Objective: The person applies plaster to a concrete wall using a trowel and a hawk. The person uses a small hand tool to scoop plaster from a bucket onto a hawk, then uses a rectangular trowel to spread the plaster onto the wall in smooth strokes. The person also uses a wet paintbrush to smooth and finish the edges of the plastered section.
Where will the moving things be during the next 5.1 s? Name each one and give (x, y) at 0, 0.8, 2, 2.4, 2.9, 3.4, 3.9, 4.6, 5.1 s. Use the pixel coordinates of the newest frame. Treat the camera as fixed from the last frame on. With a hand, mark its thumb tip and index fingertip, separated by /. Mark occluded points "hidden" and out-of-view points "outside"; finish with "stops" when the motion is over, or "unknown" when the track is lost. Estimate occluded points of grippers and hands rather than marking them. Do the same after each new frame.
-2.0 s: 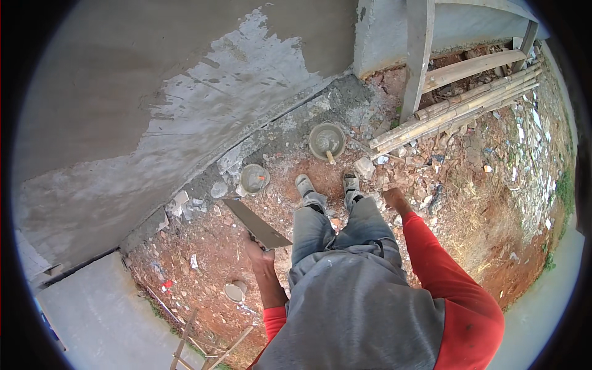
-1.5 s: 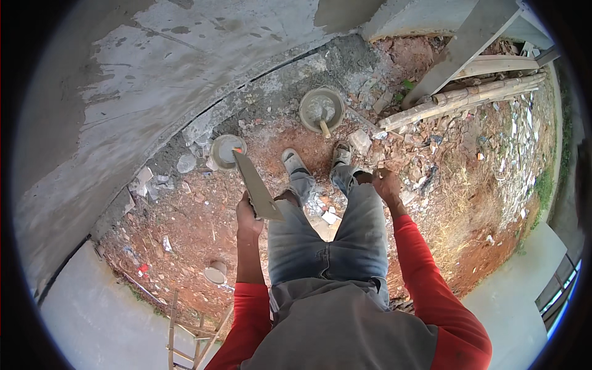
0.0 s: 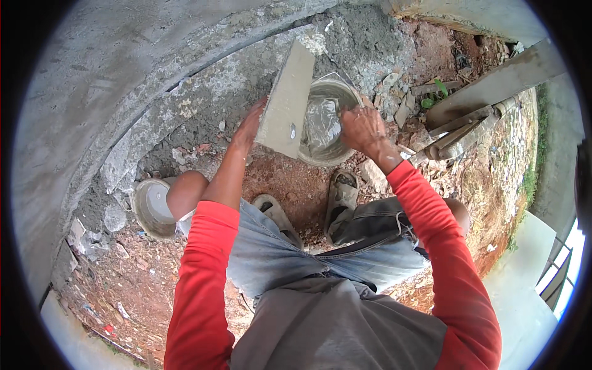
rectangular steel plastering trowel with black handle: (287, 100) (293, 98) (305, 127) (334, 132) (319, 124) (260, 121) (251, 121) (303, 112) (295, 110)
small scoop trowel with wooden handle: (337, 125) (339, 142) (358, 158) (359, 146) (373, 153) (329, 140) (327, 152) (335, 159) (337, 143)
left hand: (273, 99)/(281, 97) (286, 102)/(294, 99) (292, 131)/(304, 127) (327, 138)/(346, 137) (309, 123)/(324, 118) (256, 126)/(267, 118) (249, 127)/(260, 117) (303, 113)/(314, 106) (280, 116)/(288, 103)
right hand: (348, 125)/(350, 121) (345, 145)/(358, 149) (371, 168)/(360, 184) (354, 169)/(358, 180) (372, 184)/(366, 191) (329, 149)/(341, 147) (337, 157)/(338, 169) (332, 185)/(336, 186) (348, 149)/(345, 143)

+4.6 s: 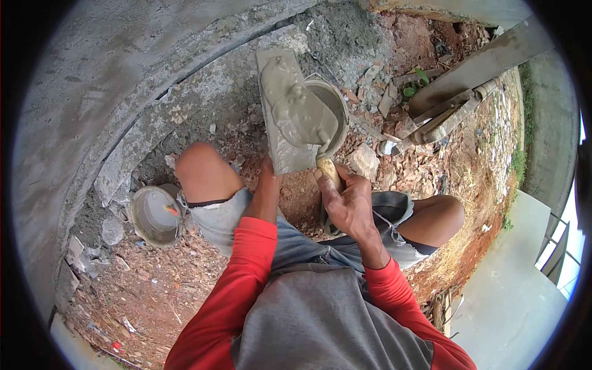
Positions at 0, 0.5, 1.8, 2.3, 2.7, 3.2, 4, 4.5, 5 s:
rectangular steel plastering trowel with black handle: (287, 111) (280, 110) (271, 7) outside outside (287, 15) hidden hidden hidden
small scoop trowel with wooden handle: (321, 151) (321, 137) hidden (324, 142) stops
left hand: (287, 112)/(297, 104) (266, 116)/(272, 103) unknown
right hand: (321, 175)/(324, 176) (333, 141)/(329, 136) (282, 1)/outside unknown

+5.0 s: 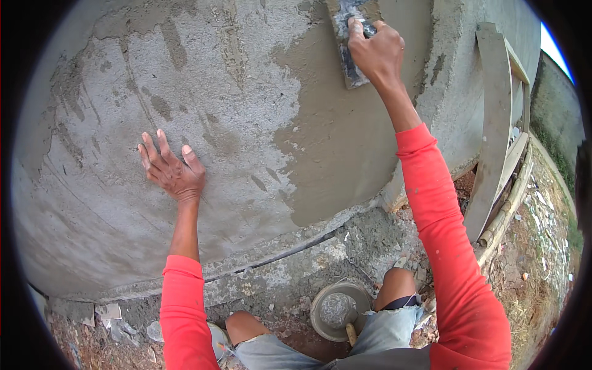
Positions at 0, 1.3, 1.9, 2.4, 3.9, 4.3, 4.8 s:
rectangular steel plastering trowel with black handle: (355, 32) outside outside (406, 6) (354, 109) (348, 103) (350, 148)
right hand: (354, 20)/(365, 29) outside outside outside (334, 128)/(340, 136) (348, 115)/(360, 120) (350, 159)/(355, 168)

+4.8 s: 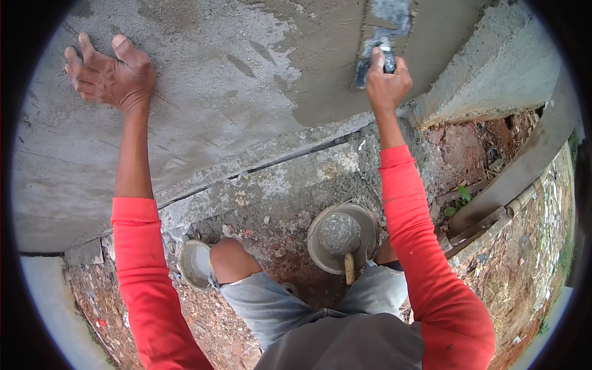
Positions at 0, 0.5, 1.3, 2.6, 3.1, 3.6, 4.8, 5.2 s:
rectangular steel plastering trowel with black handle: (384, 37) (351, 183) (341, 221) (301, 207) (231, 231) (242, 225) (242, 240) (239, 248)
small scoop trowel with wooden handle: (349, 255) (349, 255) (349, 255) (349, 255) (349, 255) (300, 239) (298, 226) (306, 241)
larger bucket of grey plaster: (342, 239) (342, 239) (342, 239) (342, 237) (282, 240) stops
left hand: (128, 29)/(91, 28) (110, 43)/(84, 41) (212, 298)/(213, 286) (304, 218)/(309, 214) (243, 237)/(244, 232) (253, 237)/(252, 228) (246, 241)/(252, 234) (240, 246)/(248, 238)
right hand: (383, 50)/(388, 64) (363, 178)/(359, 188) (353, 216)/(343, 217) (383, 218)/(385, 220) (318, 208)/(324, 211) (304, 245)/(314, 235) (312, 225)/(311, 217) (318, 241)/(323, 237)

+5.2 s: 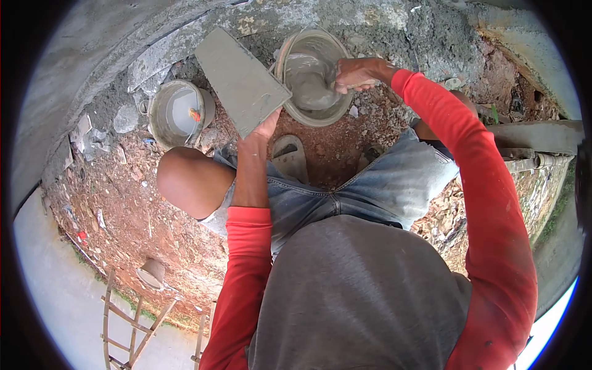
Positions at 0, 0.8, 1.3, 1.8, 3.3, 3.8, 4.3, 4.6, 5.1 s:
rectangular steel plastering trowel with black handle: (240, 81) (230, 70) (228, 75) (233, 74) (241, 80) (238, 80) (245, 80) (244, 84) (228, 85)
small scoop trowel with wooden handle: (328, 87) (298, 76) (301, 85) (311, 79) (326, 69) (321, 77) (318, 71) (328, 77) (321, 95)
left hand: (243, 77)/(255, 69) (227, 71)/(246, 62) (224, 76)/(243, 66) (228, 80)/(240, 71) (236, 91)/(246, 80) (231, 91)/(242, 80) (236, 91)/(247, 80) (241, 92)/(253, 80) (229, 88)/(241, 77)
right hand: (348, 87)/(355, 85) (323, 82)/(319, 76) (326, 82)/(321, 79) (335, 76)/(329, 71) (344, 75)/(340, 59) (347, 82)/(334, 69) (337, 67)/(335, 62) (345, 80)/(345, 69) (333, 98)/(344, 87)

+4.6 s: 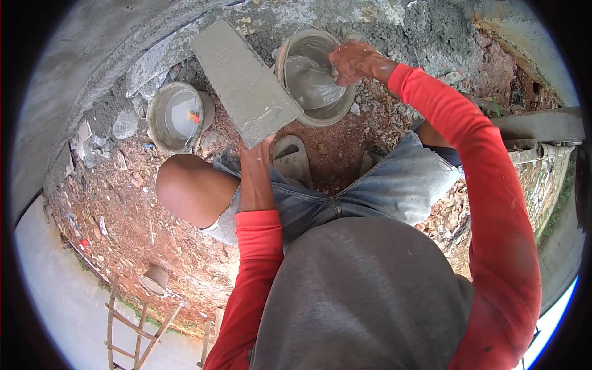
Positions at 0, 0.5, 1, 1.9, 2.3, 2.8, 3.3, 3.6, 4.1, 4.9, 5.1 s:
rectangular steel plastering trowel with black handle: (244, 83) (228, 85) (217, 96) (307, 64) (278, 69) (312, 31) hidden hidden hidden hidden hidden
small scoop trowel with wooden handle: (329, 74) (322, 92) (324, 74) (316, 48) (341, 65) (329, 75) (315, 86) stops
left hand: (242, 91)/(253, 79) (229, 88)/(240, 77) (222, 109)/(233, 96) (322, 70)/(333, 58) (288, 85)/(297, 73) (288, 44)/(301, 33) unknown
right hand: (347, 76)/(346, 65) (334, 95)/(345, 84) (334, 81)/(348, 87) (347, 80)/(348, 66) (354, 72)/(355, 76) (367, 21)/(329, 9) unknown

